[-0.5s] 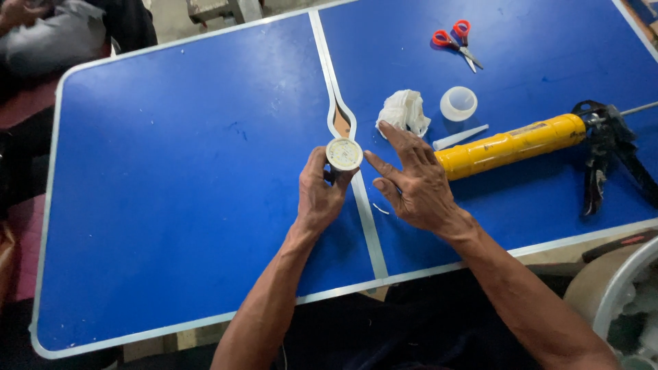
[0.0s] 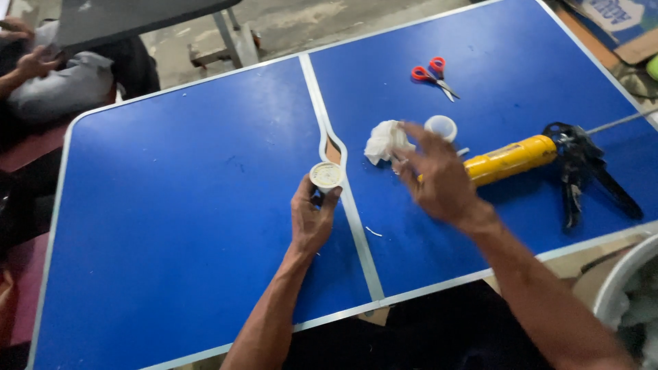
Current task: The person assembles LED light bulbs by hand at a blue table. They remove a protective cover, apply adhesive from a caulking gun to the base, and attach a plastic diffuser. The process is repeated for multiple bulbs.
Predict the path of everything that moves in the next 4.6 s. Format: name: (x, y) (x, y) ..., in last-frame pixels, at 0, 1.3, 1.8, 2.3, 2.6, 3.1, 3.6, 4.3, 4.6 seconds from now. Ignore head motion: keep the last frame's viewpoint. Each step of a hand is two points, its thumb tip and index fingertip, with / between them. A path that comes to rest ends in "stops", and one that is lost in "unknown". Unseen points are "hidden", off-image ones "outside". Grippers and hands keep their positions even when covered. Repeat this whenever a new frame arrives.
white LED bulb base: (326, 178) (296, 175) (315, 179) (310, 186) (320, 193) (335, 204) (336, 204) (350, 209) (351, 206)
translucent white plastic diffuser dome: (440, 128) (335, 155) (337, 157) (323, 173) (330, 180) (341, 191) (340, 192) (345, 198) (347, 194)
left hand: (341, 187)/(330, 174) (311, 180)/(303, 172) (306, 183)/(321, 174) (315, 190)/(322, 172) (335, 203)/(330, 182) (348, 218)/(339, 201) (351, 215)/(340, 196) (351, 219)/(344, 189) (348, 216)/(340, 199)
right hand: (393, 162)/(388, 149) (349, 132)/(334, 125) (344, 163)/(336, 135) (328, 190)/(321, 150) (336, 170)/(325, 158) (339, 172)/(320, 162) (342, 174)/(318, 162) (348, 184)/(323, 176) (348, 181)/(323, 170)

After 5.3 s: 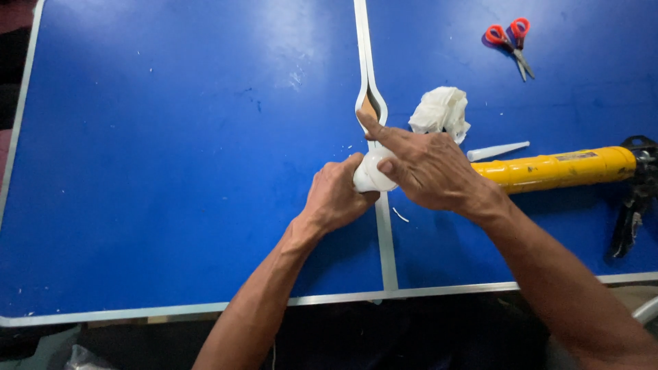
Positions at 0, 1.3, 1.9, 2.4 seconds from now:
white LED bulb base: (363, 178) (379, 182) (368, 176) (362, 167)
translucent white plastic diffuser dome: (381, 169) (387, 181) (382, 168) (376, 154)
left hand: (376, 194)/(368, 175) (375, 195)/(375, 162) (377, 193)/(364, 173) (382, 179)/(374, 148)
right hand: (380, 163)/(357, 111) (390, 163)/(365, 133) (373, 168)/(378, 98) (449, 59)/(484, 18)

